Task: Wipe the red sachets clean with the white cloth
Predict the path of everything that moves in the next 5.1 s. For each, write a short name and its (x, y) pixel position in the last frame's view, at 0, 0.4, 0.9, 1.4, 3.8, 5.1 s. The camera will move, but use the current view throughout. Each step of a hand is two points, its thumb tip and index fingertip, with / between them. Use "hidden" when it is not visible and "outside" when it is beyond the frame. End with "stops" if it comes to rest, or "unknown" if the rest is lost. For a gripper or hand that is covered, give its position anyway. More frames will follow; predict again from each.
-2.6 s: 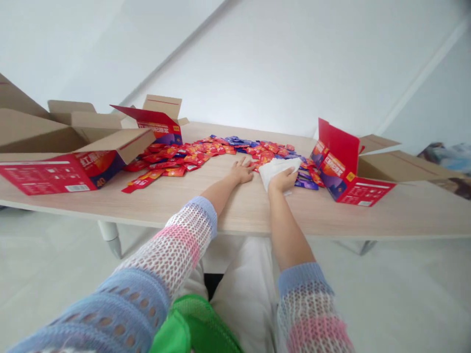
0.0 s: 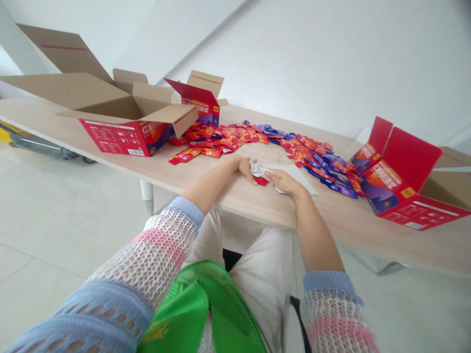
white cloth: (283, 175) (271, 181) (304, 166) (277, 171) (288, 173) (280, 175)
right hand: (264, 172)/(258, 173) (268, 173)/(263, 178) (342, 159)/(335, 155) (257, 177)/(255, 171) (264, 166)/(265, 168) (260, 186)/(253, 178)

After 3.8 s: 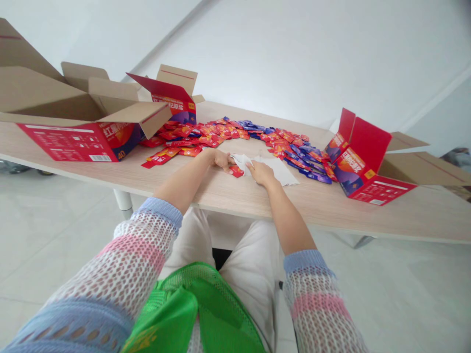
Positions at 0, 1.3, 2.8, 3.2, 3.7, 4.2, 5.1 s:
white cloth: (269, 167) (261, 169) (261, 165) (256, 163) (255, 166) (272, 167) (275, 166)
red sachet: (235, 170) hidden hidden hidden (239, 176) (248, 169) (248, 169)
right hand: (245, 162)/(248, 163) (242, 182)/(235, 175) (239, 179)/(233, 165) (240, 183)/(232, 174) (248, 178)/(243, 176) (260, 165)/(259, 166) (253, 167)/(252, 159)

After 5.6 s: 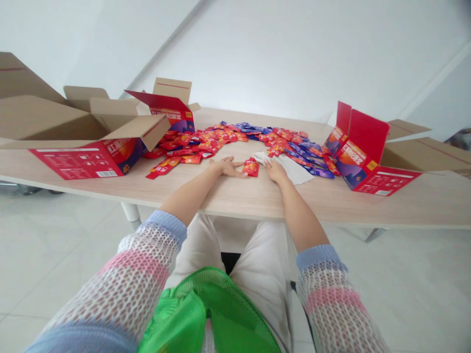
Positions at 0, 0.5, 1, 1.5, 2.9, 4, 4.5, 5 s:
white cloth: (286, 167) (274, 165) (272, 164) (284, 166) (288, 168) (292, 169) (274, 168) (287, 170)
red sachet: (251, 168) (249, 170) (250, 174) (252, 167) (248, 166) (249, 165) (239, 167) (246, 164)
left hand: (246, 177)/(244, 162) (245, 177)/(242, 162) (246, 176)/(229, 152) (233, 160)/(225, 154) (249, 170)/(243, 162) stops
right hand: (265, 159)/(266, 164) (253, 164)/(254, 162) (250, 166)/(249, 165) (263, 165)/(263, 162) (264, 159)/(264, 160) (267, 166)/(269, 163) (247, 171)/(243, 163) (260, 167)/(260, 160)

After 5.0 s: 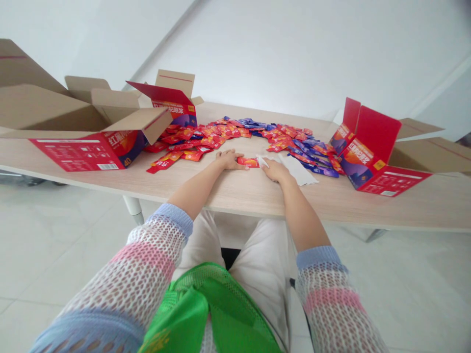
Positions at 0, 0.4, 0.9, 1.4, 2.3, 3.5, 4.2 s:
white cloth: (290, 169) (291, 168) (275, 166) (286, 173) (282, 167) (278, 167) (288, 167)
right hand: (262, 165)/(263, 158) (268, 155)/(267, 154) (248, 166)/(246, 157) (254, 164)/(255, 156) (251, 166)/(251, 158) (248, 169)/(242, 162) (266, 158)/(264, 154)

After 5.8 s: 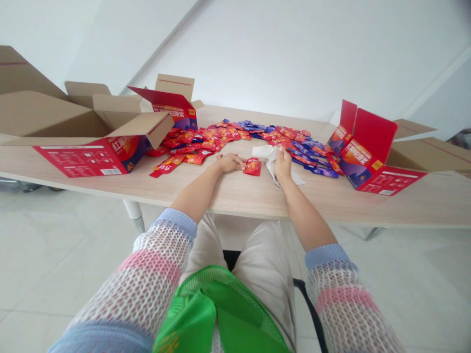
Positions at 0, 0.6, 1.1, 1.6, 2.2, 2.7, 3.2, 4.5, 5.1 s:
white cloth: hidden (261, 171) (273, 155) (271, 165) (271, 161) (271, 158) (271, 167) (271, 158) (271, 167)
left hand: (246, 169)/(247, 168) (243, 168)/(246, 167) (245, 168)/(246, 168) (247, 170)/(247, 169) (246, 167)/(246, 166) (247, 168)/(247, 166) (245, 168)/(246, 152) (246, 167)/(247, 163) (245, 167)/(246, 166)

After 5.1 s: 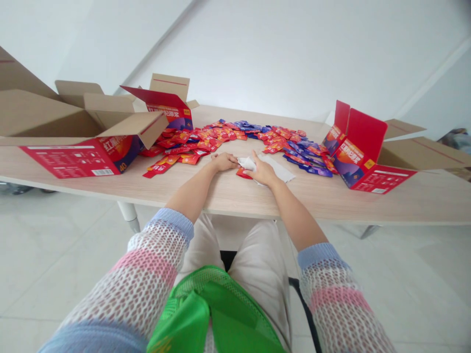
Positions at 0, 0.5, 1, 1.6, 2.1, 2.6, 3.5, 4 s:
white cloth: (266, 167) (264, 165) (264, 167) (265, 152) (273, 170) (268, 158) (267, 165) (267, 169)
red sachet: (244, 172) (244, 171) (244, 162) (251, 170) (251, 171) (250, 171) hidden hidden
right hand: (244, 172)/(254, 149) (243, 179)/(246, 154) (242, 178)/(243, 149) (270, 147)/(274, 135) (253, 163)/(252, 157) (274, 151)/(276, 149) unknown

